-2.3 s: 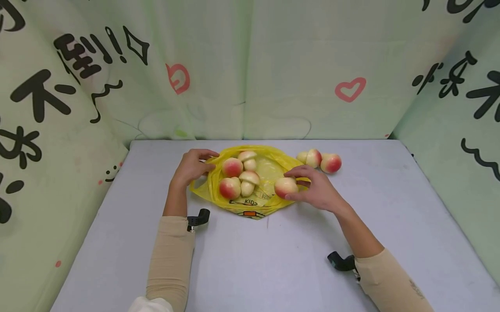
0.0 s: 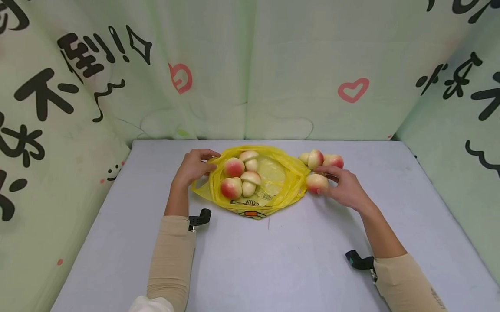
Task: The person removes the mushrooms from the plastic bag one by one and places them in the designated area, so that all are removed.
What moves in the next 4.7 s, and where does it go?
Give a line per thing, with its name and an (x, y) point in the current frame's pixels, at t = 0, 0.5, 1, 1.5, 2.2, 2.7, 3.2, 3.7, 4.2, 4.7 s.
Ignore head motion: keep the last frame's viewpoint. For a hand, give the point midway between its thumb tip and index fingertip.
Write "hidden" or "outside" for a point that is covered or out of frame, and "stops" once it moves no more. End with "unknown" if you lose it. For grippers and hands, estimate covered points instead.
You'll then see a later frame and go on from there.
right hand: (322, 179) (324, 178) (324, 177) (325, 174) (318, 170) (308, 169) (300, 168) (287, 171) (277, 172) (269, 175)

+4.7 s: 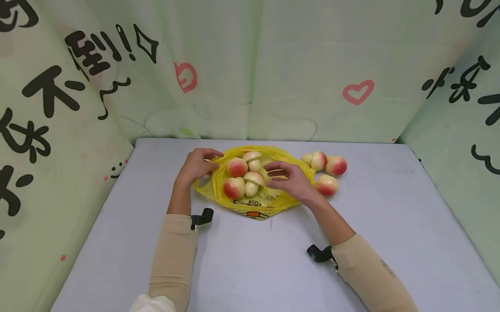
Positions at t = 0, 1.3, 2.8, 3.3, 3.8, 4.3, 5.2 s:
cream toy mushroom with pink cap: (253, 183) (252, 183) (255, 184) (262, 184) (277, 180) (291, 178) (329, 171)
right hand: (273, 176) (262, 178) (266, 178) (273, 178) (287, 174) (302, 172) (341, 164)

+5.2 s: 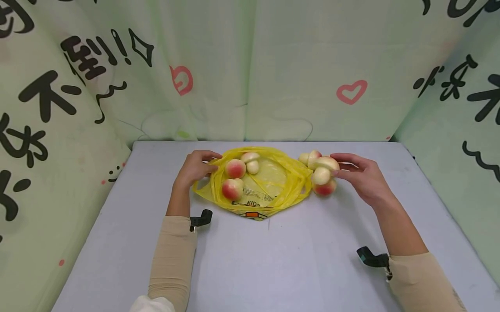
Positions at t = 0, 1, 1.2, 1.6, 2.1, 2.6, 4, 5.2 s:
cream toy mushroom with pink cap: (324, 170) (350, 174) (351, 178) (347, 182) (342, 184) stops
right hand: (336, 163) (360, 168) (359, 171) (357, 175) (351, 176) (347, 175) (352, 170) (330, 157)

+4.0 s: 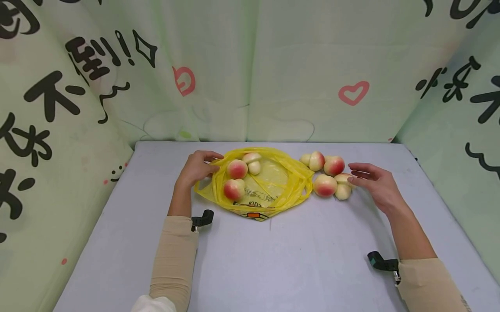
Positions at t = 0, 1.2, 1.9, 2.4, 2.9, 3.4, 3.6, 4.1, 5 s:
right hand: (353, 171) (332, 157) (306, 161) (286, 167) (272, 173) (260, 178) (257, 179) (250, 183) (242, 186)

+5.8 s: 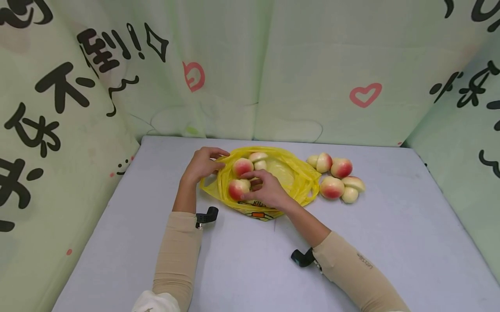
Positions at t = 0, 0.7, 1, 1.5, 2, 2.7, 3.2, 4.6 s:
red and cream toy mushroom: (239, 190) (239, 188) (239, 189) (239, 189) (241, 190) (248, 189) (257, 188) (291, 189)
right hand: (248, 186) (249, 187) (247, 187) (248, 187) (250, 188) (258, 188) (266, 187) (300, 190)

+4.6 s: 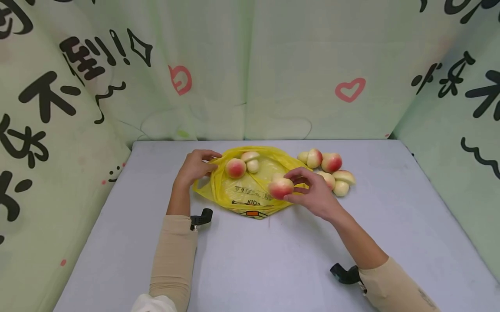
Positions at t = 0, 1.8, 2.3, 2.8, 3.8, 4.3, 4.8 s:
red and cream toy mushroom: (281, 186) (305, 198) (309, 199) (312, 200) stops
right hand: (290, 186) (314, 198) (318, 199) stops

